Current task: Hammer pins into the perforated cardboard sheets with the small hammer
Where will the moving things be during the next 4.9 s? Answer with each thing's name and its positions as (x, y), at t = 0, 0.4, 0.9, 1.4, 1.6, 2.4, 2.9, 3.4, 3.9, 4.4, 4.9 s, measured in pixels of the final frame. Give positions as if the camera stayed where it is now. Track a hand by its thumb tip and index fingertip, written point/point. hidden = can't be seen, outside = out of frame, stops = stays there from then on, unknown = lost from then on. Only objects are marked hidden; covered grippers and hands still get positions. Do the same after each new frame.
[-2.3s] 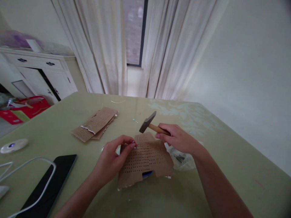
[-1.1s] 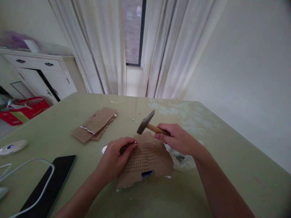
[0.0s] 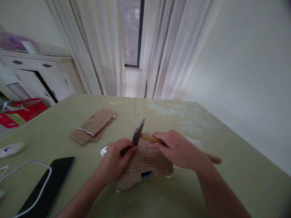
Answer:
small hammer with wooden handle: (161, 142) (162, 140) (160, 146) (160, 140) (158, 139) (161, 141) (161, 142) (161, 135) (163, 142) (164, 144) (162, 142)
perforated cardboard sheet with torn notch: (145, 162) (145, 163) (145, 164) (143, 169) stops
left hand: (135, 147)/(137, 151) (136, 157)/(136, 143) (137, 159)/(136, 146) (125, 149)/(126, 143) (108, 140)/(109, 142) (131, 148)/(133, 150) (133, 149)/(135, 151) (134, 149)/(136, 151) (136, 150)/(137, 153) (137, 150)/(139, 154) (138, 163)/(137, 149)
right hand: (152, 145)/(159, 151) (154, 144)/(162, 150) (150, 148)/(156, 153) (152, 142)/(156, 147) (152, 141)/(157, 145) (152, 143)/(155, 146) (152, 143)/(154, 146) (153, 138)/(162, 144) (154, 146)/(162, 152) (154, 147)/(160, 153) (153, 146)/(159, 152)

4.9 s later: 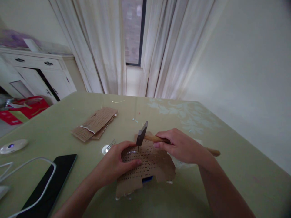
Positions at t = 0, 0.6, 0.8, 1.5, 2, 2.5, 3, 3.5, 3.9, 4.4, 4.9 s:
small hammer with wooden handle: (164, 140) (165, 143) (167, 139) (167, 140) (168, 139) (168, 138) (169, 138) (169, 142) (171, 141) (166, 147) (200, 139)
perforated cardboard sheet with torn notch: (145, 167) (145, 167) (145, 167) (145, 167) (146, 167) (146, 166) (147, 166) (147, 165) (147, 166) (147, 168) (144, 184)
thin metal pin: hidden hidden hidden (118, 132) (138, 146) (140, 146) (141, 146) (141, 148) (141, 149) hidden hidden
thin metal pin: hidden hidden hidden hidden hidden hidden hidden hidden hidden (112, 145) (120, 145)
left hand: (140, 161)/(139, 147) (131, 147)/(132, 142) (114, 139)/(113, 140) (116, 135)/(117, 134) (137, 147)/(138, 150) (140, 148)/(141, 149) (140, 148)/(142, 151) (140, 149)/(142, 153) (142, 156)/(143, 147) (143, 159)/(142, 150) (125, 144)/(127, 144)
right hand: (155, 145)/(161, 151) (156, 146)/(161, 151) (158, 142)/(162, 148) (157, 143)/(163, 148) (158, 142)/(164, 147) (159, 141)/(165, 147) (159, 143)/(165, 149) (159, 145)/(168, 151) (160, 145)/(168, 151) (158, 151)/(166, 155) (193, 136)/(189, 136)

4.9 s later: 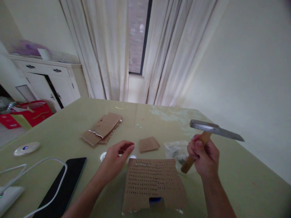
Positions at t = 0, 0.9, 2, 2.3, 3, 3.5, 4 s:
small hammer with wooden handle: (201, 143) (190, 138) (197, 146) (197, 147) (218, 143) (185, 159) (184, 159)
thin metal pin: (129, 149) (146, 148) (153, 162) stops
left hand: (132, 148)/(133, 148) (143, 146)/(141, 147) (151, 158)/(152, 163) (152, 159)/(153, 163) (154, 161)/(154, 166) stops
right hand: (195, 139)/(192, 140) (191, 130)/(187, 138) (198, 141)/(192, 145) (198, 141)/(191, 143) (215, 138)/(207, 145) (175, 159)/(185, 171) (173, 162)/(183, 172)

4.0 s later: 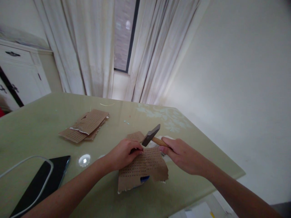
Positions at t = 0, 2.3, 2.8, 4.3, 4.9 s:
small hammer with wooden handle: (166, 145) (179, 159) (163, 153) (157, 147) (157, 147)
perforated cardboard sheet with torn notch: (143, 167) (147, 151) (131, 138) (129, 141) (131, 143)
left hand: (142, 151)/(143, 156) (143, 138)/(140, 142) (120, 139)/(122, 141) (111, 144)/(111, 145) (107, 147)/(108, 153)
right hand: (158, 148)/(165, 154) (150, 138)/(151, 133) (145, 143)/(144, 144) (123, 137)/(121, 136) (120, 142)/(121, 143)

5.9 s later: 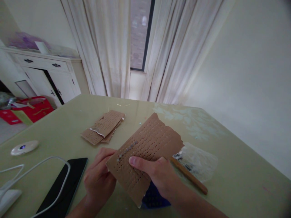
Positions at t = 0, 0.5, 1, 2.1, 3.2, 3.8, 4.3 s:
perforated cardboard sheet with torn notch: (143, 156) (154, 141) hidden (146, 153) (147, 158) (162, 135) (154, 142)
small bunch of metal pins: hidden (129, 142) (123, 151) hidden hidden hidden hidden
small bunch of metal pins: hidden hidden hidden hidden (129, 154) (119, 147) (118, 150)
left hand: (119, 158)/(124, 161) (115, 148)/(119, 140) (117, 150)/(119, 152) (121, 156)/(126, 153) (122, 156)/(125, 153) (117, 143)/(118, 145) (116, 145)/(118, 146)
right hand: (129, 159)/(131, 155) (138, 147)/(138, 151) unknown

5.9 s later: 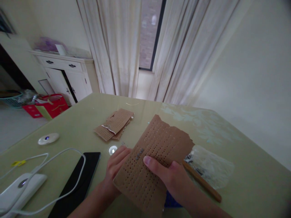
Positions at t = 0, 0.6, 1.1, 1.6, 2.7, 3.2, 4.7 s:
perforated cardboard sheet with torn notch: (152, 162) (162, 153) (158, 159) hidden (166, 144) (168, 142) (148, 166)
small bunch of metal pins: hidden hidden (140, 153) (137, 156) (132, 141) (124, 148) hidden
left hand: (134, 163)/(136, 172) (132, 149)/(137, 146) (134, 156)/(138, 152) (127, 160)/(135, 158) (123, 142)/(127, 142) (125, 143)/(126, 146) (135, 162)/(133, 171)
right hand: (145, 158)/(141, 157) (151, 151)/(147, 151) (148, 161)/(141, 158) unknown

